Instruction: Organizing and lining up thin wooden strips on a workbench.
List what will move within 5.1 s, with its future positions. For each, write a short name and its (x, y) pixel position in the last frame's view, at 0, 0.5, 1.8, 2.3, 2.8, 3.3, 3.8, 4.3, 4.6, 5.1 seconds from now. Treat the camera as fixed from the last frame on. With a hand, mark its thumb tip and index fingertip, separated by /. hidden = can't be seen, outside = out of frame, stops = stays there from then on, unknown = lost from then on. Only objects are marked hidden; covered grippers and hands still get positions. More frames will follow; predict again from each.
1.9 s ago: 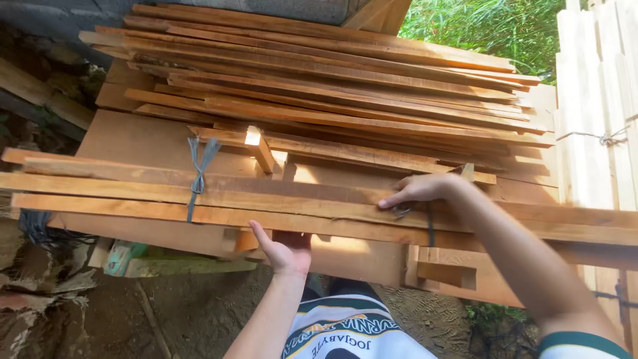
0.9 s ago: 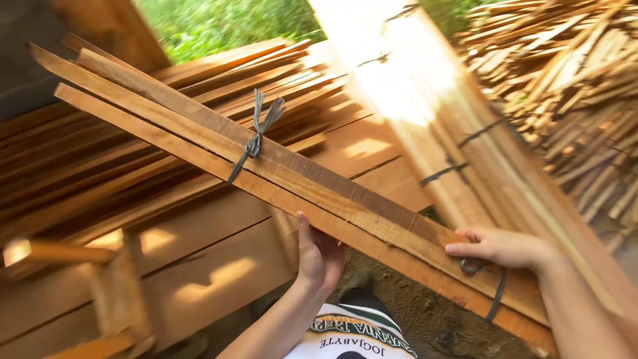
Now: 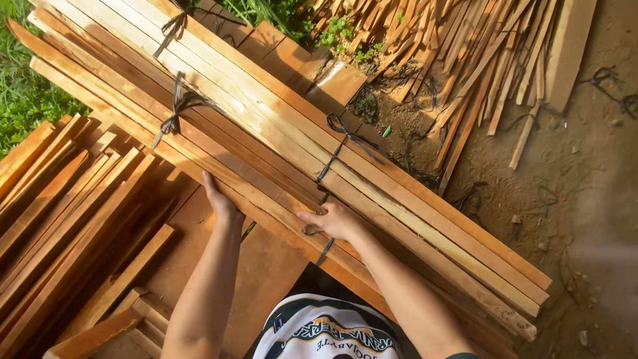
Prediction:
tied bundle of wooden strips: (261, 196) (261, 176) (253, 160) (264, 172) (265, 168) (264, 177) (270, 178) (276, 179) stops
left hand: (204, 168)/(214, 167) (210, 142)/(223, 158) (268, 164)/(264, 178) (281, 186)/(276, 193) (230, 148)/(232, 163) (224, 159)/(233, 169) (231, 154)/(240, 170) (237, 157)/(245, 164) (242, 158)/(244, 171) (240, 177)/(231, 184)
right hand: (297, 217)/(321, 210) (294, 186)/(314, 189) (328, 236)/(340, 194) (338, 255)/(348, 217) (304, 234)/(311, 203) (298, 226)/(307, 190) (300, 233)/(315, 184) (306, 227)/(316, 188) (310, 228)/(311, 198) (305, 227)/(306, 204)

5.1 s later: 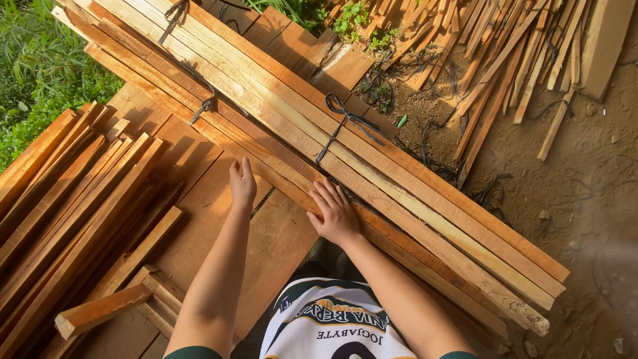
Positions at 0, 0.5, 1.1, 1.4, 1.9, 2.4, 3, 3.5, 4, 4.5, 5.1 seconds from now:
thin wooden strip with pointed end: (98, 293) (98, 293) (98, 293) (98, 293) (98, 293) (98, 293) (98, 293) (98, 293) (115, 345) (108, 349) (93, 358)
left hand: (245, 157)/(236, 164) (210, 242)/(192, 237) outside outside outside outside outside outside outside outside outside
right hand: (307, 214)/(310, 191) (317, 232)/(318, 210) (188, 336)/(179, 320) outside/(98, 342) (101, 333)/(88, 308) (103, 332)/(95, 311) (94, 330)/(98, 310) (124, 340)/(118, 315) (133, 329)/(123, 320) (128, 346)/(129, 343) (107, 346)/(103, 330)

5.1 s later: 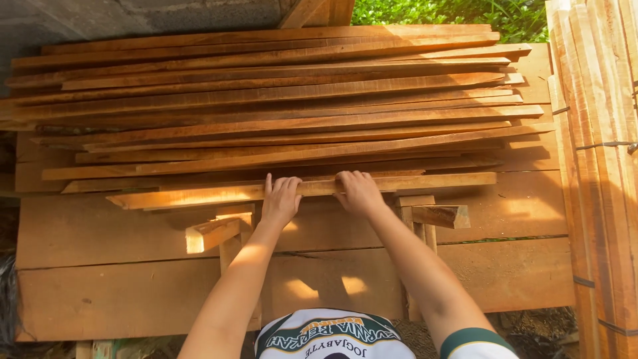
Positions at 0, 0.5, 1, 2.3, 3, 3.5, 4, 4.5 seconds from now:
thin wooden strip with pointed end: (311, 188) (343, 177) (357, 183) (395, 157) (392, 166) (356, 236) (345, 245) (337, 253)
left hand: (299, 198)/(299, 183) (272, 189)/(278, 170) (300, 195)/(298, 174) (296, 180)/(292, 169) (296, 184)/(286, 175) (283, 248)/(281, 228) (293, 251)/(292, 231) (293, 263)/(281, 248)
right hand: (338, 195)/(340, 177) (360, 187)/(368, 167) (365, 192)/(371, 174) (404, 167)/(404, 152) (416, 169)/(419, 156) (364, 249)/(378, 234) (341, 253)/(351, 239) (349, 258)/(356, 243)

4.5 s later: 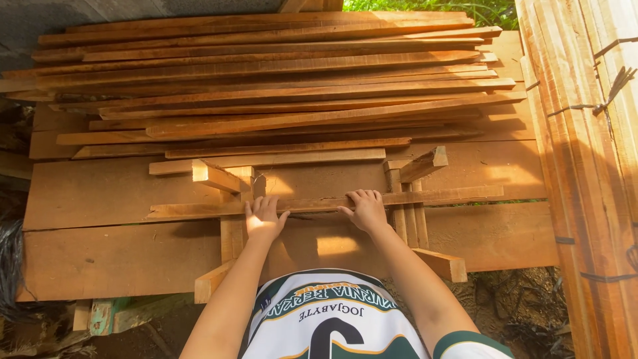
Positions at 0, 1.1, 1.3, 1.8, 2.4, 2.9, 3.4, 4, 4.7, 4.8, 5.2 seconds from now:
thin wooden strip with pointed end: (329, 203) (328, 249) (330, 252) (327, 250) (326, 253) (325, 250) (329, 241) (329, 241) (329, 241) (329, 241) (328, 250)
left hand: (288, 213)/(277, 200) (282, 259)/(273, 246) (283, 263)/(273, 248) (288, 257)/(276, 245) (266, 237)/(256, 230) (274, 234)/(275, 227) (301, 214)/(300, 215) (306, 186)/(309, 199) (308, 202)/(304, 207) (304, 215)/(300, 217) (292, 237)/(287, 248)
right hand: (340, 208)/(347, 196) (339, 256)/(350, 245) (340, 260)/(350, 247) (341, 256)/(353, 243) (342, 258)/(353, 246) (340, 254)/(347, 240) (324, 216)/(323, 213) (322, 202)/(315, 198) (356, 157)/(359, 148) (345, 163)/(361, 151) (351, 230)/(367, 244)

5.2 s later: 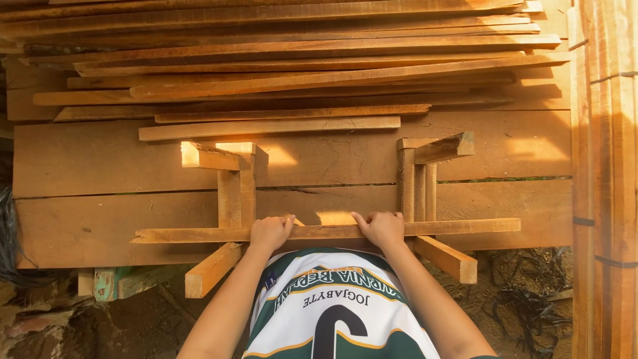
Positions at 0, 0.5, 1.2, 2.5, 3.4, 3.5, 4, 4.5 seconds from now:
long thin wooden strip: (344, 78) (344, 78) (344, 78) (316, 83) (312, 183) (312, 185) (320, 221) (324, 216)
left hand: (289, 220)/(284, 230) (291, 225)/(283, 232) (295, 223)/(287, 232) (283, 87)/(272, 67) (309, 190)/(304, 175) (307, 193)/(296, 177) (307, 235)/(296, 212) (309, 235)/(292, 213)
right hand: (352, 215)/(368, 228) (353, 224)/(365, 234) (354, 224)/(367, 236) (353, 99)/(360, 79) (336, 192)/(341, 176) (339, 192)/(342, 178) (343, 221)/(352, 213) (344, 227)/(357, 212)

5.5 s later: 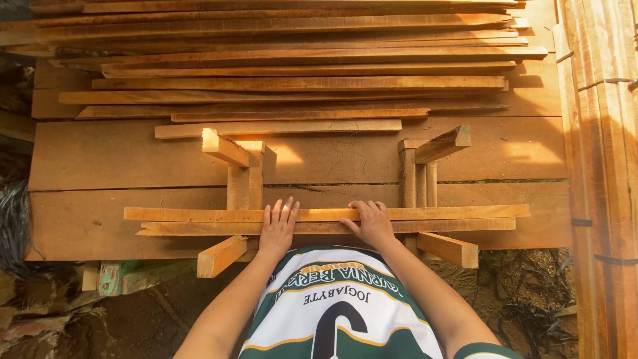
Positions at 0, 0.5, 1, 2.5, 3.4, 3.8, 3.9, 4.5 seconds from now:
thin wooden strip with pointed end: (327, 228) (319, 221) (324, 192) (332, 203) (331, 210) (332, 209) (328, 209) (326, 208)
left hand: (289, 225)/(298, 203) (285, 229)/(302, 207) (298, 203)/(296, 189) (309, 228)/(302, 216) (297, 235)/(296, 203) (311, 220)/(296, 208) (312, 218)/(296, 209) (309, 133)/(303, 129)
right hand: (343, 221)/(352, 207) (355, 231)/(342, 209) (343, 202)/(342, 184) (344, 225)/(345, 216) (335, 217)/(338, 209) (328, 219)/(343, 212) (329, 219)/(343, 212) (342, 124)/(349, 115)

